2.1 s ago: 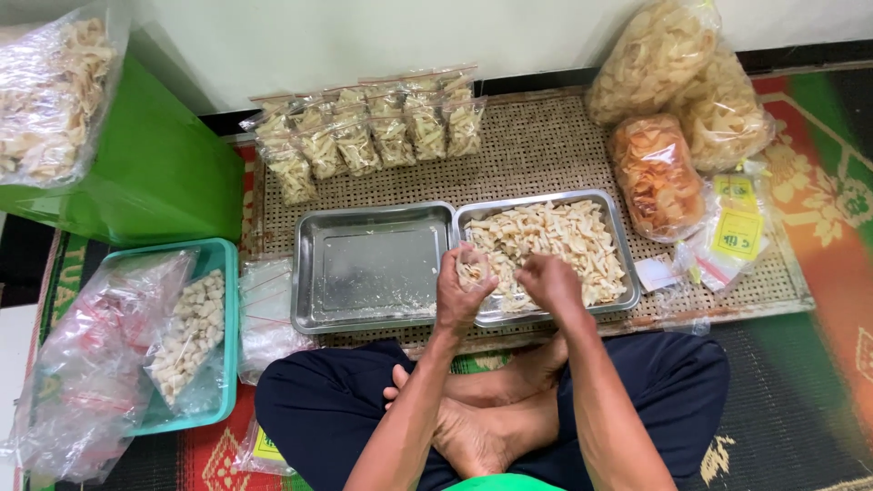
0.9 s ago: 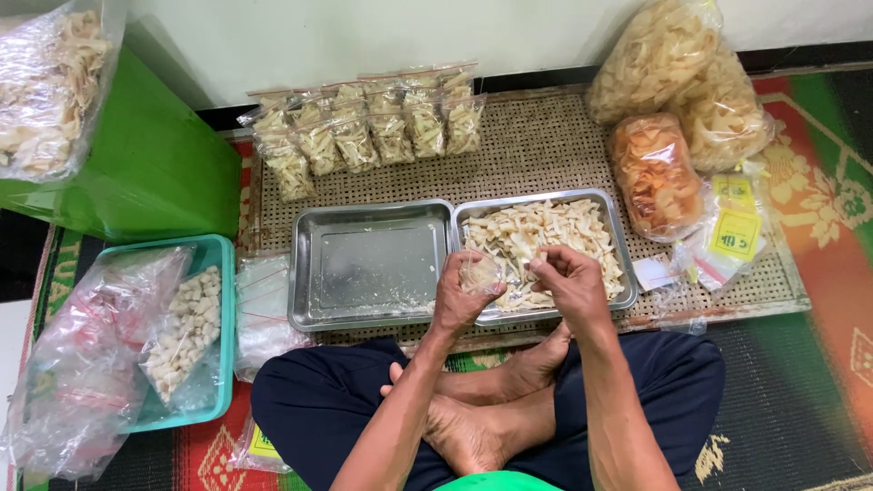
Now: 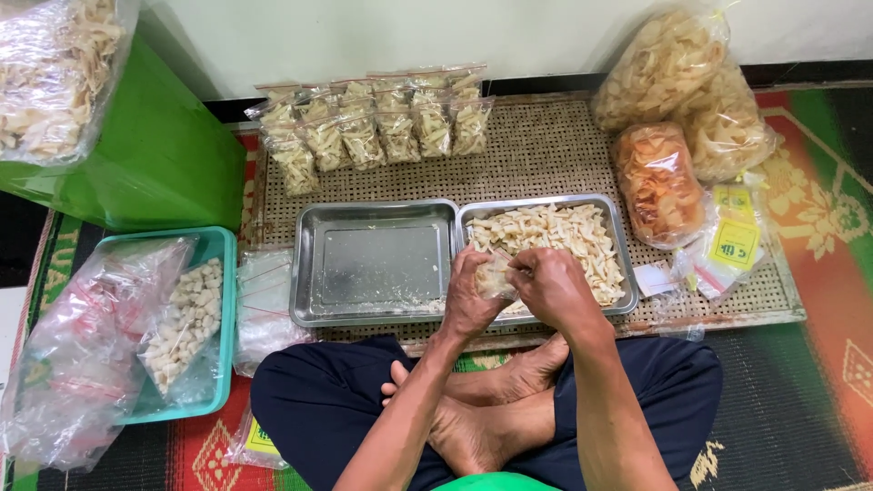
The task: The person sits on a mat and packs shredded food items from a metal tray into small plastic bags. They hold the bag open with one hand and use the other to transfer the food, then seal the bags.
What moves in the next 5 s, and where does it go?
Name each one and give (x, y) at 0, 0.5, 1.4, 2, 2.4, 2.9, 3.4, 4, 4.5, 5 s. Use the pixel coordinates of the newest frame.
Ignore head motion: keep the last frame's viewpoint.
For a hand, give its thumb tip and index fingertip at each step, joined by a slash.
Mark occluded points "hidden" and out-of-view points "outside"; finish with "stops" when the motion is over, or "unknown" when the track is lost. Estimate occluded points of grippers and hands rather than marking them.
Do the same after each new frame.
small clear zip bag of snack strips: (494, 278) (498, 276) (499, 273) (480, 273) (456, 275) (470, 278) (483, 275) (491, 272) (495, 272) (490, 267)
left hand: (522, 293)/(494, 263) (528, 297)/(498, 262) (525, 294)/(492, 258) (504, 281)/(476, 247) (483, 277)/(455, 261) (499, 283)/(473, 264) (511, 282)/(484, 256) (514, 280)/(490, 255) (520, 278)/(493, 255) (518, 277)/(489, 249)
right hand: (513, 269)/(509, 276) (519, 266)/(510, 263) (515, 253)/(517, 251) (515, 247)/(521, 254) (496, 299)/(512, 272) (518, 292)/(515, 281) (535, 281)/(536, 270) (526, 266)/(524, 254) (516, 272)/(520, 271) (537, 256)/(533, 246)

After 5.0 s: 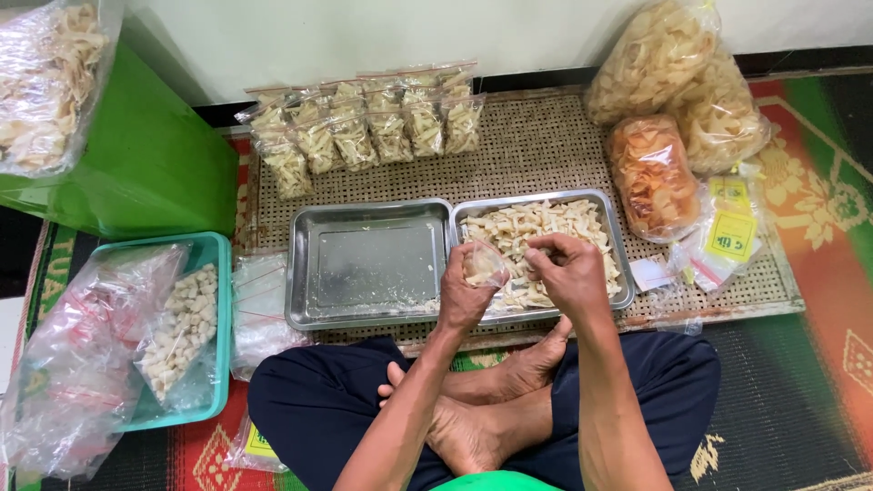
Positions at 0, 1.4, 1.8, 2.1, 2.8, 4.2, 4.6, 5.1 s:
small clear zip bag of snack strips: (483, 266) (498, 236) (492, 249) (484, 256) (465, 269) (485, 269) (460, 268) (437, 268)
left hand: (511, 276)/(481, 247) (527, 266)/(509, 219) (525, 270)/(512, 240) (526, 285)/(484, 232) (496, 278)/(458, 249) (514, 279)/(484, 252) (490, 274)/(455, 251) (466, 277)/(430, 251)
right hand: (529, 254)/(526, 244) (525, 234)/(530, 236) (521, 241)/(522, 250) (506, 254)/(511, 262) (517, 270)/(520, 264) (500, 274)/(503, 266) (509, 282)/(513, 273) (476, 285)/(477, 270)

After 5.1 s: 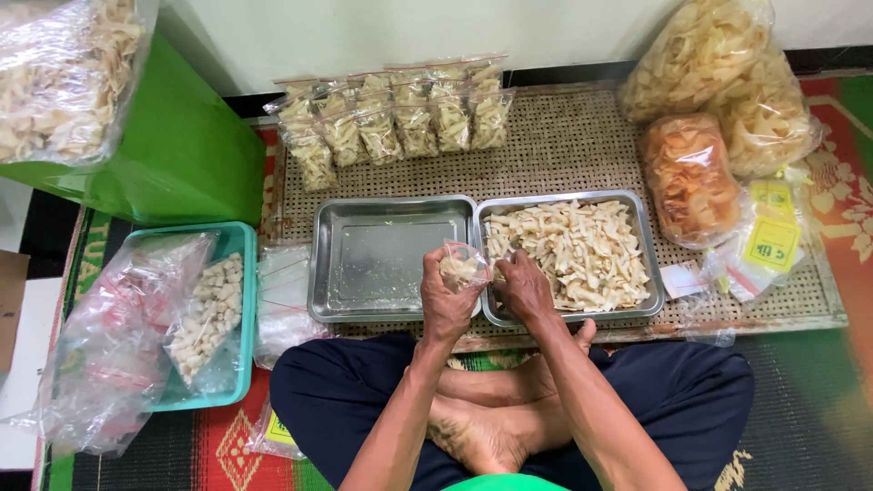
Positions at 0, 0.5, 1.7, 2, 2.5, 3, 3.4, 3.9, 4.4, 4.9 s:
small clear zip bag of snack strips: (461, 267) (480, 277) (523, 284) (523, 281) (524, 278) (529, 277) (531, 283) (535, 284) (525, 280) (513, 274)
left hand: (490, 278)/(454, 250) (505, 287)/(472, 257) (550, 299)/(521, 267) (548, 295)/(520, 264) (552, 293)/(521, 258) (561, 293)/(523, 254) (562, 315)/(530, 260) (565, 312)/(536, 280) (567, 315)/(535, 259) (549, 285)/(516, 257)
right hand: (498, 285)/(499, 270) (533, 281)/(538, 275) (531, 276)/(534, 266) (539, 277)/(537, 263) (537, 288)/(532, 267) (542, 290)/(551, 297) (550, 283)/(549, 293) (561, 277)/(560, 284) (547, 280)/(547, 285) (524, 288)/(528, 287)

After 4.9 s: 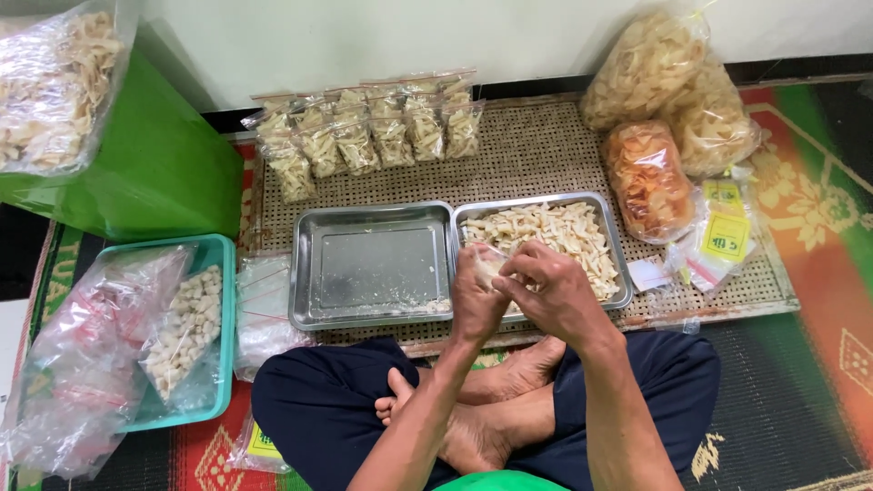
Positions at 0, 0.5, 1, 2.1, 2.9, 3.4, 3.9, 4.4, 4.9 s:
small clear zip bag of snack strips: (488, 267) (439, 277) (447, 278) (475, 274) (461, 283) (460, 290) (488, 271) (494, 265) (498, 265)
left hand: (523, 278)/(491, 253) (477, 281)/(438, 256) (480, 281)/(443, 257) (502, 285)/(469, 255) (490, 289)/(454, 260) (488, 297)/(453, 268) (515, 283)/(486, 253) (513, 276)/(492, 250) (527, 279)/(500, 249)
right hand: (499, 279)/(502, 277) (506, 314)/(498, 293) (503, 301)/(501, 294) (506, 257)/(508, 254) (499, 300)/(498, 290) (511, 285)/(504, 278) (537, 247)/(549, 235) (512, 266)/(505, 248) (497, 250)/(498, 249)

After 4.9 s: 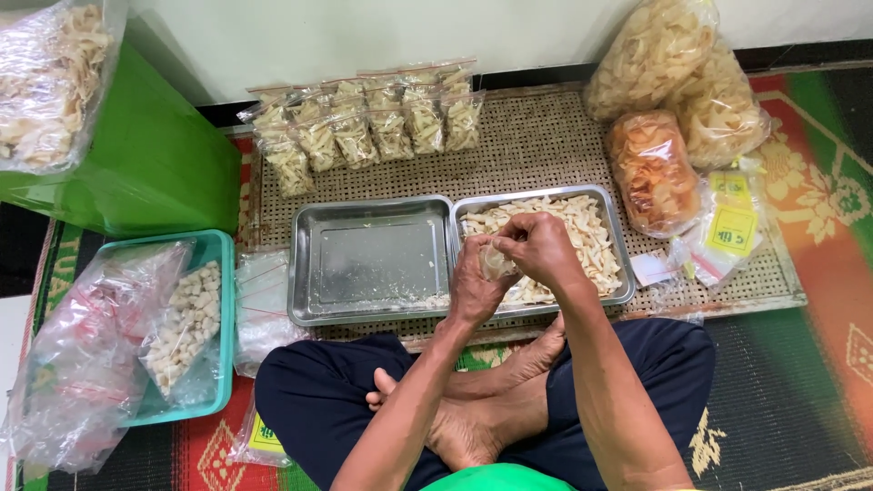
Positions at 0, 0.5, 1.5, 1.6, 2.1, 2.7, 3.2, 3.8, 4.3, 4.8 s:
small clear zip bag of snack strips: (496, 261) (494, 254) (461, 256) (458, 259) (454, 263) (455, 264) (471, 264) (489, 260) stops
left hand: (526, 275)/(499, 244) (528, 265)/(498, 237) (499, 271)/(466, 231) (497, 276)/(464, 234) (486, 274)/(455, 242) (486, 276)/(458, 246) (498, 280)/(469, 247) (520, 272)/(497, 239) stops
right hand: (496, 246)/(497, 245) (490, 224)/(489, 228) (487, 303)/(494, 281) (487, 296)/(493, 289) (497, 293)/(508, 285) (499, 279)/(505, 282) (523, 267)/(526, 255) (496, 255)/(501, 247) (499, 249)/(507, 244) (497, 252)/(498, 241)

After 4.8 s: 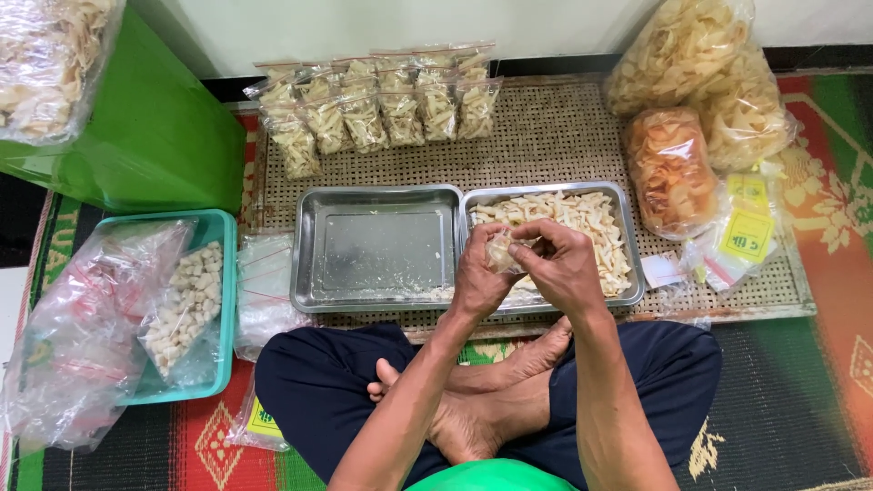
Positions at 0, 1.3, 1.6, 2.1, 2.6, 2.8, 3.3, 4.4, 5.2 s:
small clear zip bag of snack strips: (505, 254) (521, 239) (517, 247) (520, 257) (515, 262) (512, 268) (510, 275) (509, 279) (501, 278)
left hand: (534, 269)/(509, 232) (533, 275)/(513, 247) (532, 272)/(512, 250) (502, 234)/(524, 222) (502, 227)/(522, 217) (497, 227)/(514, 218) (494, 227)/(513, 220) (505, 239)/(519, 237) (489, 248)/(502, 249)
right hand: (511, 248)/(512, 237) (554, 239)/(544, 236) (555, 234)/(550, 233) (554, 231)/(541, 243) (539, 248)/(531, 232) (536, 246)/(523, 225) (526, 250)/(518, 228) (517, 253)/(519, 254) (517, 258)/(513, 259)

